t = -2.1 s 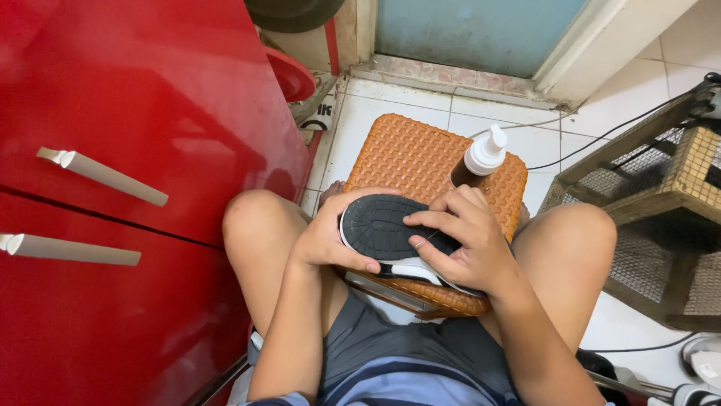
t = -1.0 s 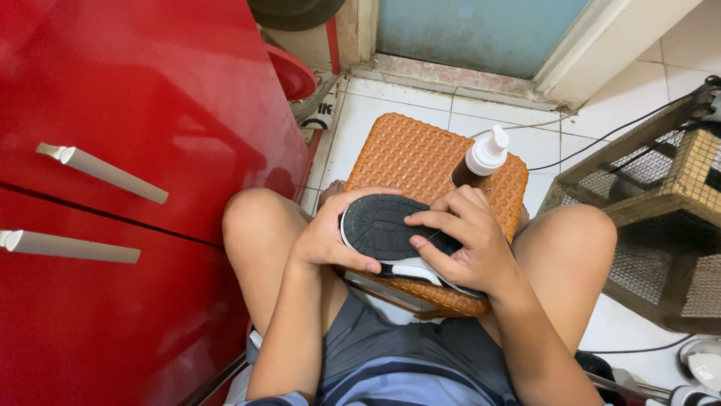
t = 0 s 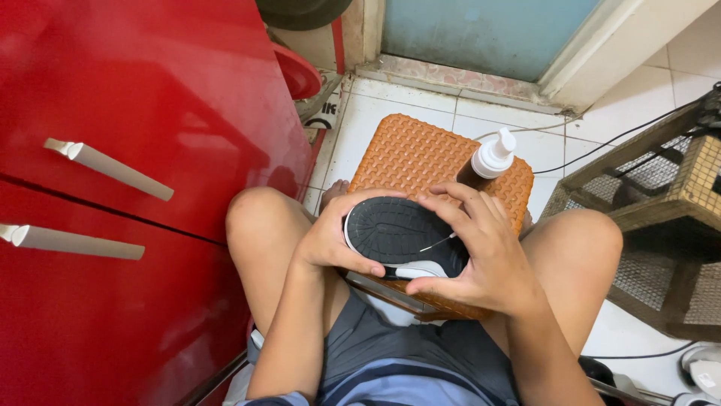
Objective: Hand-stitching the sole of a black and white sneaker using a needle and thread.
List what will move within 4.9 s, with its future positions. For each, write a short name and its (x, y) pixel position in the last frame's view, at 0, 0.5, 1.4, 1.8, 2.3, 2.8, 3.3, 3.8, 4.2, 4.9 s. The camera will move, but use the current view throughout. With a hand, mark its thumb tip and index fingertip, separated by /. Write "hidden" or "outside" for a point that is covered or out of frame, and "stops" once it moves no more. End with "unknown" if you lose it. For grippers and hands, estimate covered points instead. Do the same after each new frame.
black and white sneaker: (424, 239) (432, 236) (424, 226) stops
thin metal hooked needle tool: (467, 230) (488, 231) (479, 231) (487, 222) (478, 220) (473, 219) stops
left hand: (387, 278)/(403, 194) (333, 244)/(384, 195) (340, 195)/(364, 192) (335, 195)/(363, 190) stops
right hand: (403, 290)/(418, 196) (417, 275)/(437, 205) (414, 265)/(433, 206) (455, 229)/(443, 216) (449, 222)/(433, 214) (443, 220)/(427, 216) (445, 219)/(427, 216) (444, 218)/(427, 214) (442, 221)/(427, 218) (438, 223)/(426, 218)

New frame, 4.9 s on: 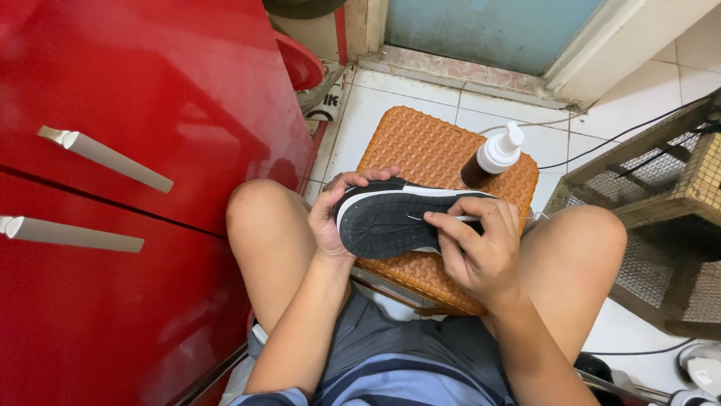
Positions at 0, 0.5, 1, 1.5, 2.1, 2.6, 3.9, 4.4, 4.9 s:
right hand: (442, 220)/(429, 215) (445, 217)/(431, 211) (444, 217)/(429, 211) (440, 223)/(422, 220) (434, 227)/(417, 223) (436, 228)/(416, 223) (438, 222)/(415, 217) stops

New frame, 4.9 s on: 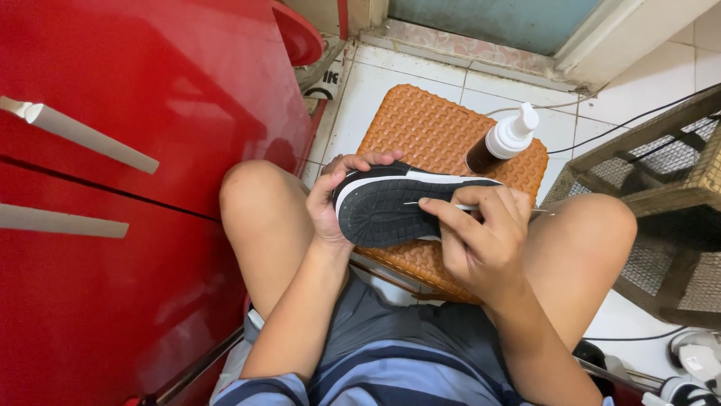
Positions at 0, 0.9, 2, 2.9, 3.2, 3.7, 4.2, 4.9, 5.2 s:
thin metal hooked needle tool: (479, 208) (466, 190) (465, 181) (469, 185) (470, 181) (470, 185) (472, 183) (467, 186) (462, 188)
right hand: (445, 203)/(423, 201) (440, 192)/(419, 200) (443, 184)/(416, 198) (447, 192)/(420, 197) (448, 187)/(419, 200) (448, 190)/(421, 199) (447, 191)/(421, 201) (440, 190)/(425, 183) (434, 185)/(422, 179)

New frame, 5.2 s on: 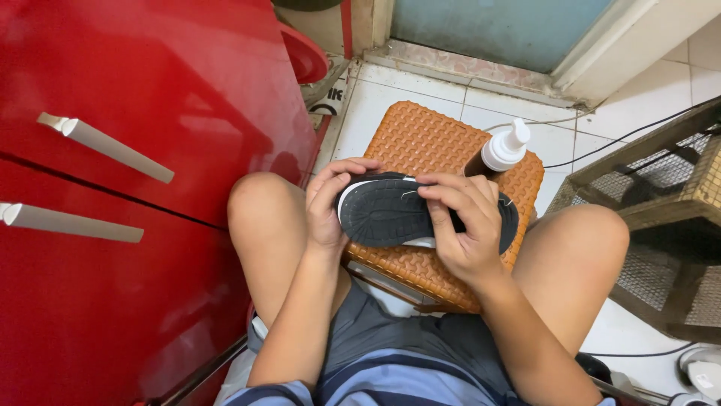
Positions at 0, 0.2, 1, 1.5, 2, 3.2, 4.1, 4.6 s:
left hand: (343, 179)/(361, 172) (335, 167)/(343, 159) (407, 196)/(401, 197) (354, 129)/(345, 142) (332, 110)/(339, 114) (351, 117)/(351, 106) (375, 251)/(403, 163) (375, 256)/(402, 158)
right hand: (430, 195)/(419, 189) (426, 196)/(414, 193) (430, 196)/(419, 190) (442, 186)/(430, 178) (442, 185)/(430, 177) (397, 240)/(427, 172) (408, 227)/(440, 170) (409, 225)/(440, 169)

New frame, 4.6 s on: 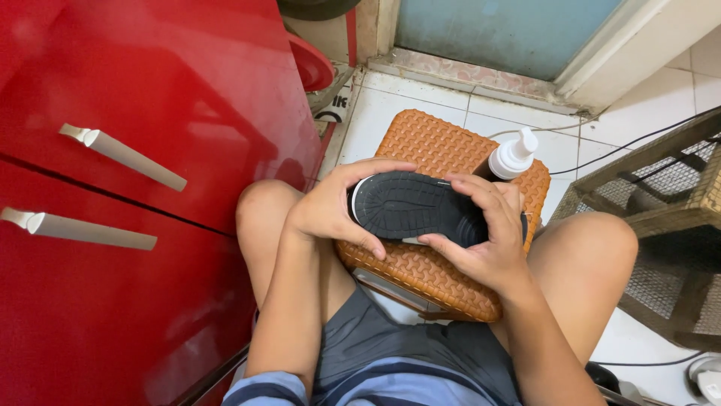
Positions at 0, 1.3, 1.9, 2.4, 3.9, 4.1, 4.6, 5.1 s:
black and white sneaker: (436, 210) (439, 216) (443, 220) (449, 222) stops
left hand: (385, 264)/(413, 166) (415, 258)/(426, 177) (416, 273)/(428, 181) (398, 275)/(428, 182) (391, 269)/(426, 185) stops
right hand: (418, 233)/(450, 178) (441, 242)/(461, 196) (471, 202)/(456, 202) (458, 205)/(444, 203) (471, 214)/(453, 218) stops

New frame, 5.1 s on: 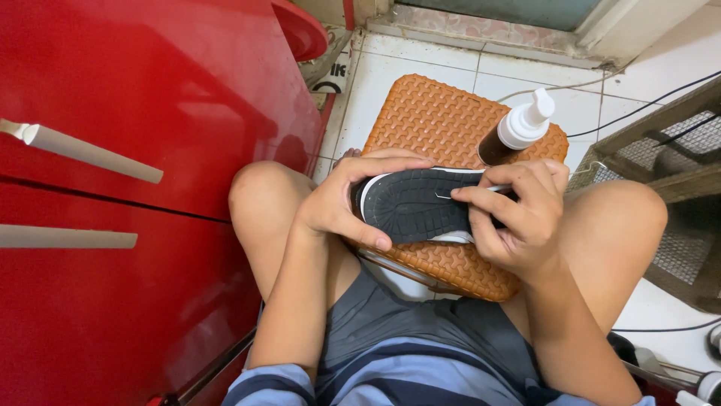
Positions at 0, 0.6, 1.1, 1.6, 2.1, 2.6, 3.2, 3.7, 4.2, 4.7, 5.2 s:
thin metal hooked needle tool: (511, 186) (511, 186) (516, 185) (507, 187) (502, 188) (492, 192) (495, 197) (494, 198) (484, 201) stops
right hand: (476, 191)/(457, 198) (476, 191)/(457, 198) (477, 190)/(459, 194) (470, 190)/(455, 194) (468, 191)/(454, 194) (462, 194)/(445, 199) (459, 197)/(437, 201) (459, 198)/(437, 203) (449, 203)/(429, 206) stops

